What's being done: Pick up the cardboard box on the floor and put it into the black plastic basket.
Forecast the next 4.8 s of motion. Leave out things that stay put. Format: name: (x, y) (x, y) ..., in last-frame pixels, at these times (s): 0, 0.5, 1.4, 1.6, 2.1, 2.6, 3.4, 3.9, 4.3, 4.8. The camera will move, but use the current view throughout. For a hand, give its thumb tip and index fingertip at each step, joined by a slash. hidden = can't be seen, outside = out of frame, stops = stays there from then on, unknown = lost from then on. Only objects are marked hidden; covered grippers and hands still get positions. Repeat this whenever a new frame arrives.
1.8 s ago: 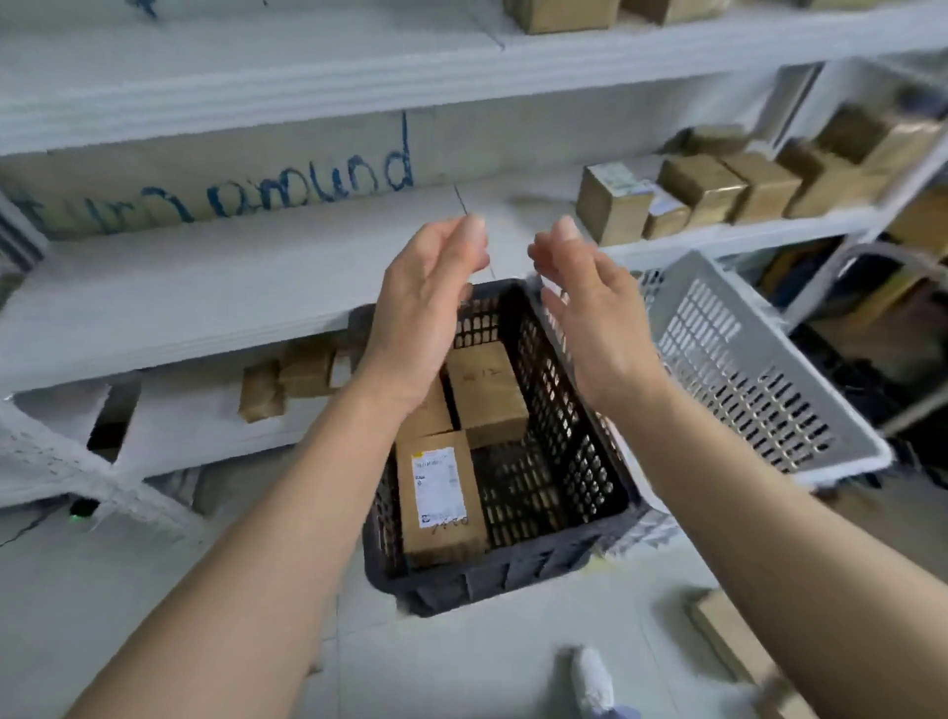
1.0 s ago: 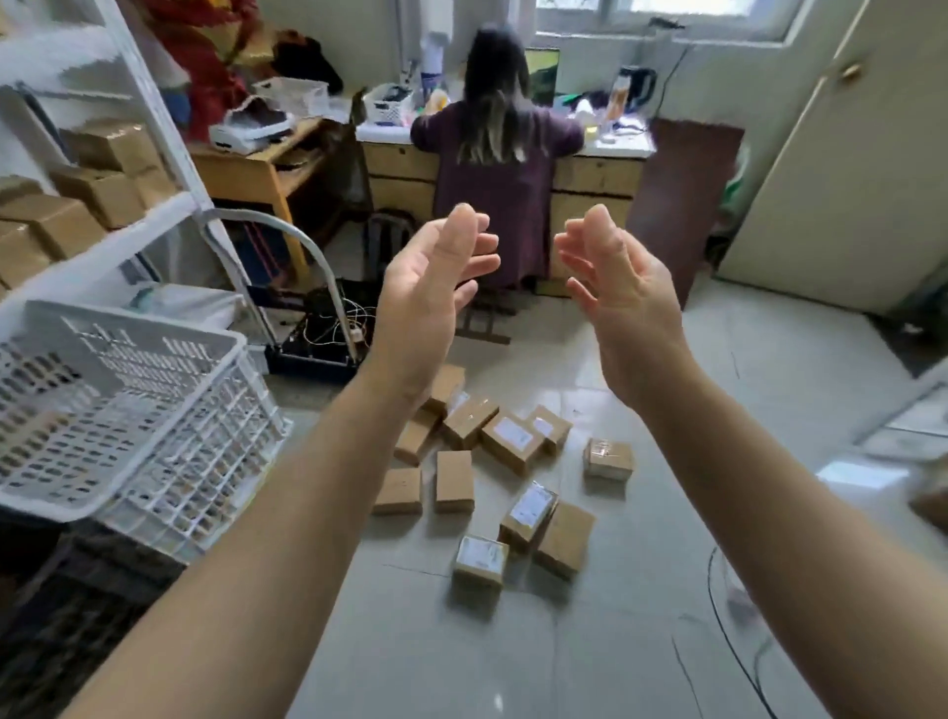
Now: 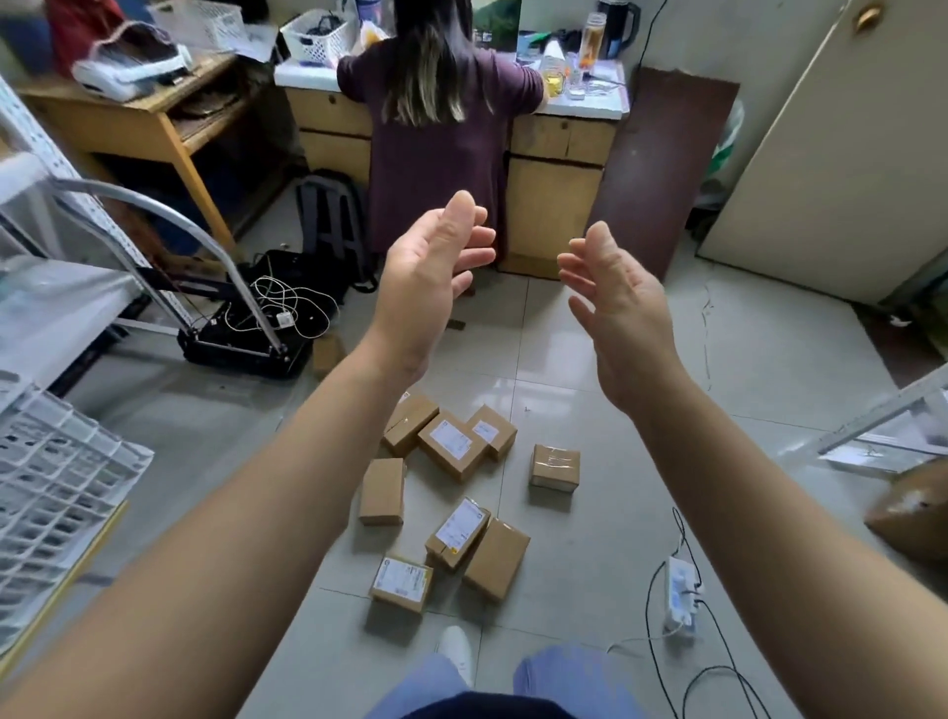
cardboard box marked 2615: (452, 445) (452, 445) (452, 445) (452, 445) (452, 445) (444, 453) (417, 423) (354, 353) (256, 343) (201, 469)
left hand: (465, 198)/(494, 218) (342, 200)/(373, 210) (387, 397)/(401, 395) (417, 422)/(431, 420) (451, 451)/(468, 462) (430, 466)/(439, 463) (377, 434)/(393, 434) (275, 372)/(300, 378) (213, 434)/(193, 419) (14, 607)/(42, 617)
right hand: (589, 227)/(559, 253) (455, 177)/(435, 208) (399, 346)/(402, 359) (416, 375)/(420, 384) (434, 416)/(435, 419) (432, 422)/(441, 422) (412, 368)/(421, 380) (364, 254)/(373, 281) (289, 208)/(298, 264) (213, 319)/(223, 338)

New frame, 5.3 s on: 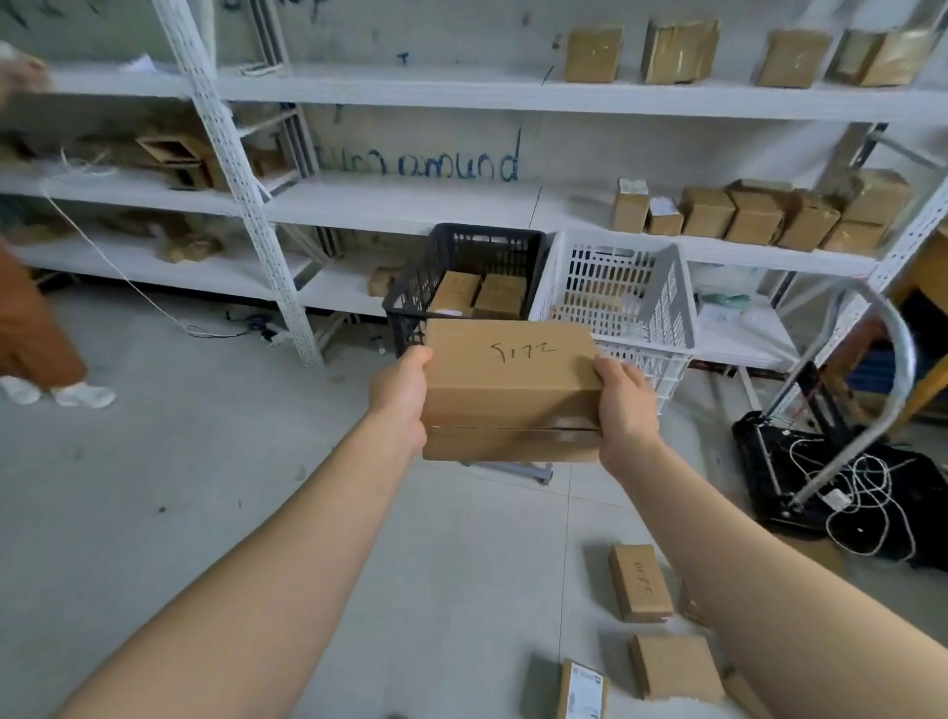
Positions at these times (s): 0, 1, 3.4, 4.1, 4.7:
cardboard box marked 2615: (511, 390) (467, 229) (490, 317) (492, 323) (490, 329)
left hand: (431, 351)/(432, 365) (421, 228)/(418, 234) (473, 328)/(468, 337) (469, 333)/(464, 337) (465, 323)/(461, 330)
right hand: (596, 359)/(588, 367) (516, 218)/(512, 219) (500, 307)/(506, 314) (500, 321)/(497, 321) (505, 322)/(503, 328)

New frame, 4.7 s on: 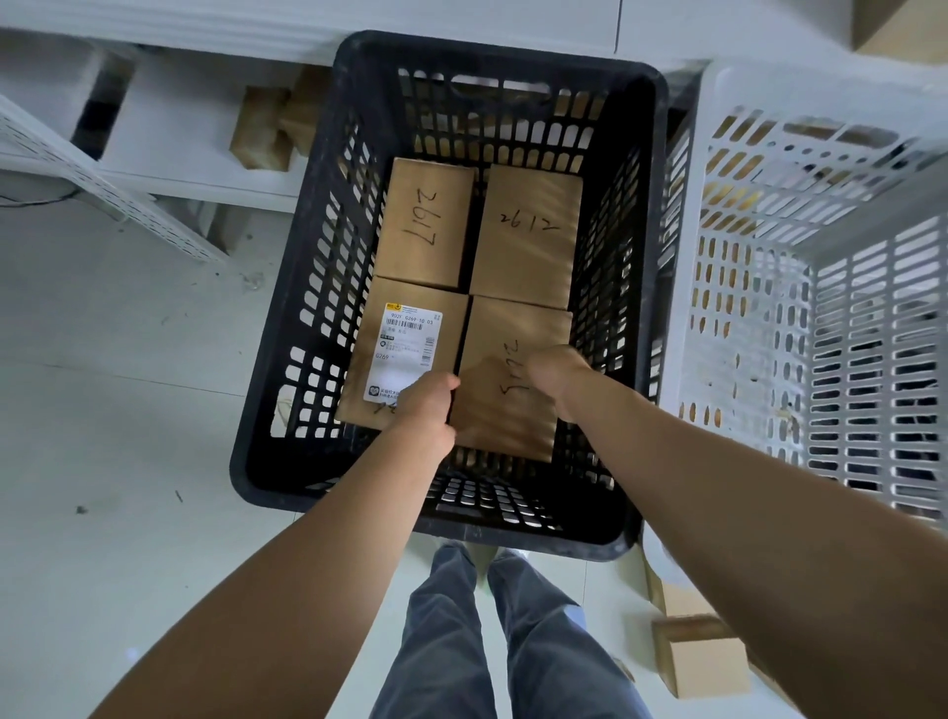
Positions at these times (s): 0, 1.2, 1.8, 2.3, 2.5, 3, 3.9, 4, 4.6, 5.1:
cardboard box marked 2614: (678, 594) (678, 594) (678, 594) (678, 594) (678, 594) (678, 594) (682, 576) (678, 571) (809, 650) outside

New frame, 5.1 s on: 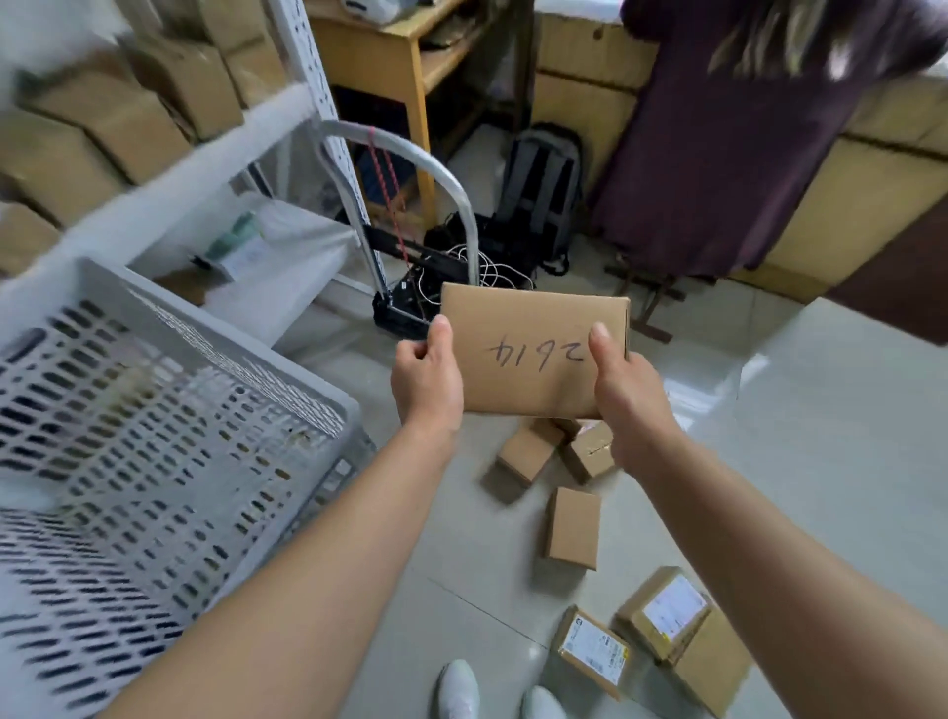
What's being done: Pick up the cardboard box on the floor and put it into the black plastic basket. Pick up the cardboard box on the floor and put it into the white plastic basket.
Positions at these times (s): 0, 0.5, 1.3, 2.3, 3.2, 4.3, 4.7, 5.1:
cardboard box marked 2614: (533, 353) (224, 360) outside outside outside hidden hidden hidden
left hand: (433, 313)/(443, 349) outside/(51, 389) outside outside outside unknown
right hand: (600, 321)/(591, 346) (375, 232)/(395, 274) outside outside outside unknown

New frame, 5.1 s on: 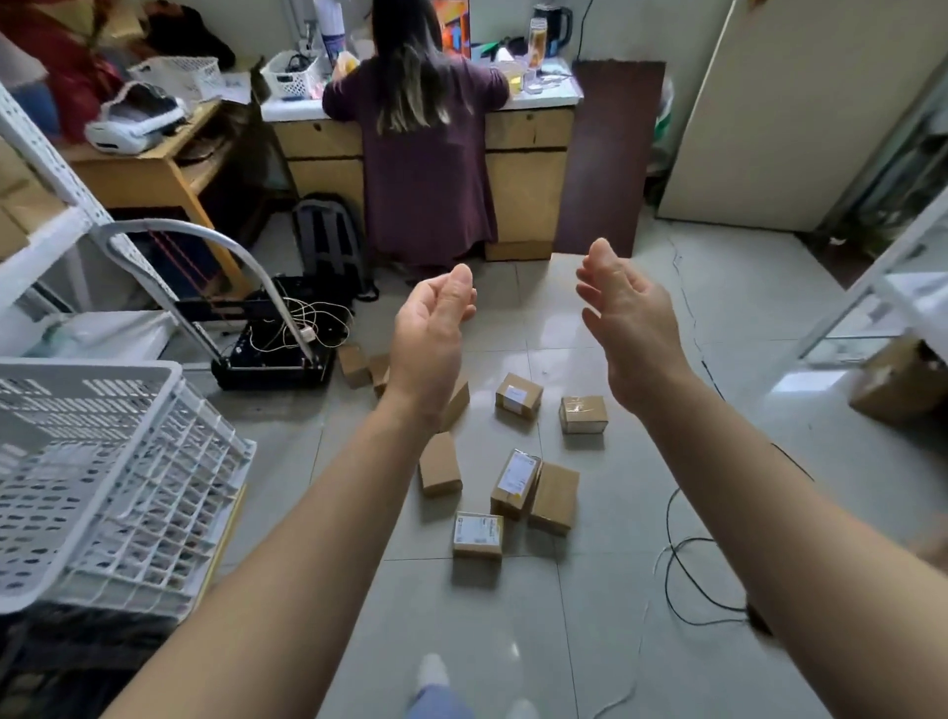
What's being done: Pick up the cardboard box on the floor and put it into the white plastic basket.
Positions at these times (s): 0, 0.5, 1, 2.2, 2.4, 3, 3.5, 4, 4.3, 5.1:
taped cardboard box with white label: (455, 402) (455, 402) (455, 402) (455, 402) (455, 402) (440, 402) (445, 391) (420, 325) (396, 277) (362, 284)
left hand: (461, 270)/(475, 282) (510, 166)/(523, 184) (418, 139)/(429, 153) (397, 317)/(406, 326) (403, 346)/(410, 354) (422, 398)/(419, 413) (422, 384)/(431, 390) (380, 314)/(393, 330) (348, 260)/(360, 277) (308, 288)/(335, 290)
right hand: (593, 241)/(572, 267) (605, 157)/(591, 182) (487, 117)/(481, 139) (424, 282)/(428, 296) (428, 316)/(433, 326) (445, 375)/(455, 377) (450, 358)/(459, 366) (423, 268)/(442, 288) (403, 194)/(417, 225) (345, 179)/(345, 221)

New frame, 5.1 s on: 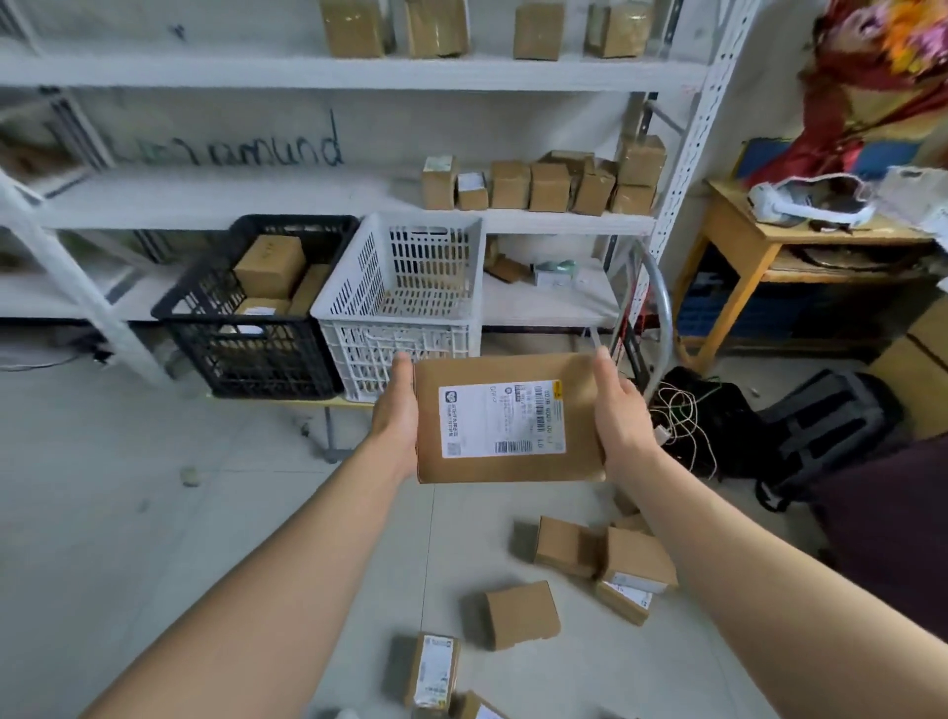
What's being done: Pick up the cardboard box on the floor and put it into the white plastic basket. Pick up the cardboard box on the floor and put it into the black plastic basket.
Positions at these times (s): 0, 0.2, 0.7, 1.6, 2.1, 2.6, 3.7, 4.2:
taped cardboard box with white label: (508, 418) (440, 396) (248, 311) (370, 206) (397, 236) (406, 271) (394, 265) (351, 213)
left hand: (401, 349)/(437, 380) (351, 343)/(373, 366) (184, 283)/(194, 290) (327, 199)/(336, 206) (363, 249)/(371, 250) (374, 283)/(379, 288) (385, 248)/(391, 257) (388, 164)/(398, 177)
right hand: (603, 347)/(589, 377) (524, 322)/(521, 348) (333, 253)/(343, 274) (413, 164)/(412, 188) (407, 195)/(412, 212) (405, 241)/(416, 241) (407, 242)/(417, 242) (413, 172)/(430, 186)

